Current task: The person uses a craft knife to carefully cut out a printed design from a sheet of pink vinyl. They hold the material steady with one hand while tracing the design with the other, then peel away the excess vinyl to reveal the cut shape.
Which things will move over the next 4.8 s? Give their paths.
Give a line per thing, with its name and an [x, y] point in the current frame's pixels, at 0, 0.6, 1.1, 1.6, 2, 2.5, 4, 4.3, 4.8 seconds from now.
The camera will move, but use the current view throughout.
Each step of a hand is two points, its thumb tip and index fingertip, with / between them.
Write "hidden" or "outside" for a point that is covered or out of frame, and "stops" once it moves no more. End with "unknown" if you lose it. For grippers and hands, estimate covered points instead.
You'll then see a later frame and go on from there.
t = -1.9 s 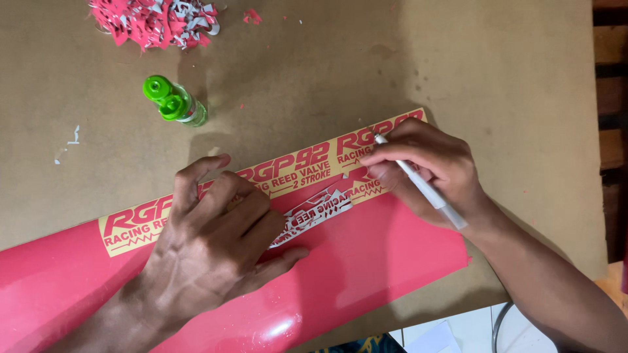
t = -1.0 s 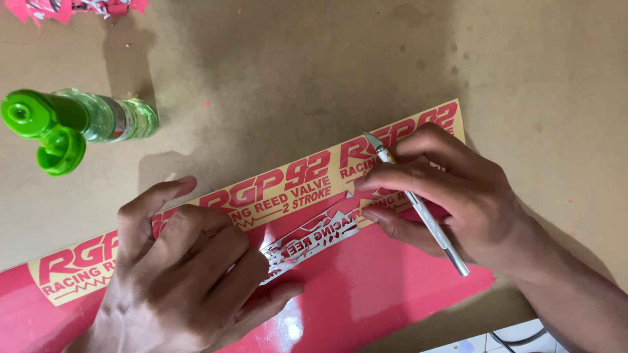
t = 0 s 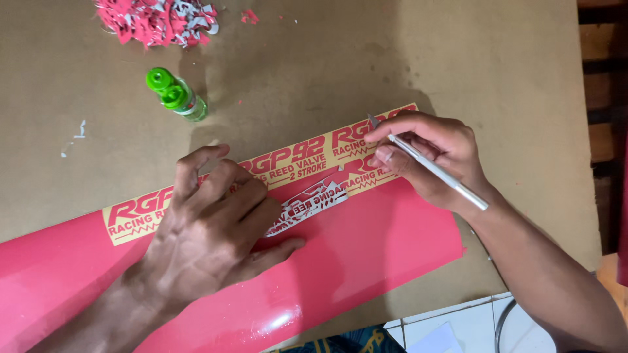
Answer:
silver craft knife: [432, 167] [415, 133] [409, 135] [407, 136] [407, 134] [407, 134] [407, 135] [408, 134] [400, 152]
right hand: [381, 153]/[372, 140] [367, 168]/[378, 157] [364, 169]/[375, 163] [362, 171]/[373, 165] [365, 171]/[375, 164] [370, 171]/[375, 164] [364, 172]/[372, 165] [366, 169]/[375, 165] [354, 185]/[361, 178]

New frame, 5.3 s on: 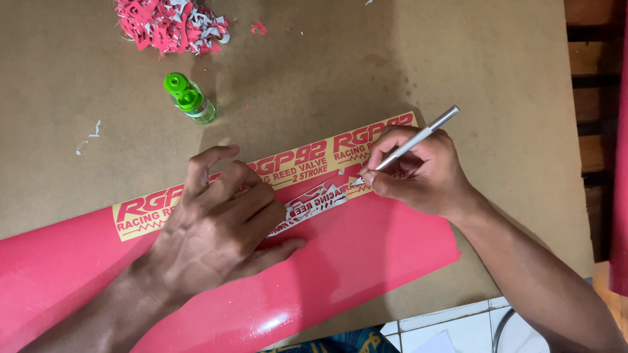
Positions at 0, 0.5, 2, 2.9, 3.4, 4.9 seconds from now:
silver craft knife: [409, 144] [407, 146] [407, 147] [405, 150] [420, 134] [422, 132]
right hand: [363, 175]/[374, 169] [362, 177]/[369, 172] [361, 178]/[369, 172] [362, 180]/[368, 169] [373, 165]/[384, 157] [374, 158]/[388, 154]

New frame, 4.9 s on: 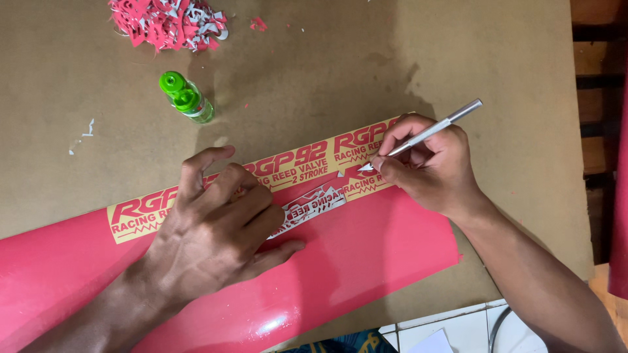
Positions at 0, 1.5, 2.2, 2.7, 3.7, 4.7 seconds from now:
silver craft knife: [424, 134] [409, 162] [399, 165] [427, 131] [428, 124] [428, 126]
strip of excess pink vinyl with white underside: [304, 210] [304, 213] [303, 215] [291, 234] outside outside
left hand: [308, 234]/[267, 216] [305, 227]/[265, 229] [304, 228]/[264, 223] [305, 275]/[250, 250] unknown
right hand: [375, 160]/[388, 156] [364, 189]/[368, 174] [356, 194]/[358, 178] [381, 159]/[389, 148] stops

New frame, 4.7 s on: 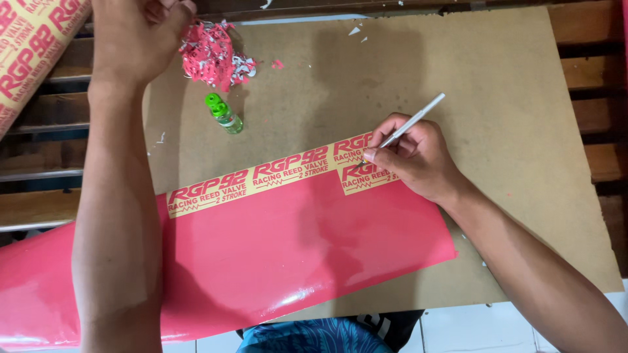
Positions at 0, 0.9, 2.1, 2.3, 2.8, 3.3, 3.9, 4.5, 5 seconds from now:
left hand: [183, 5]/[168, 14] [190, 42]/[200, 43] outside [237, 12]/[229, 0] [223, 5]/[225, 3] outside [225, 73]/[202, 31] [242, 74]/[223, 47] [220, 50]/[203, 11]

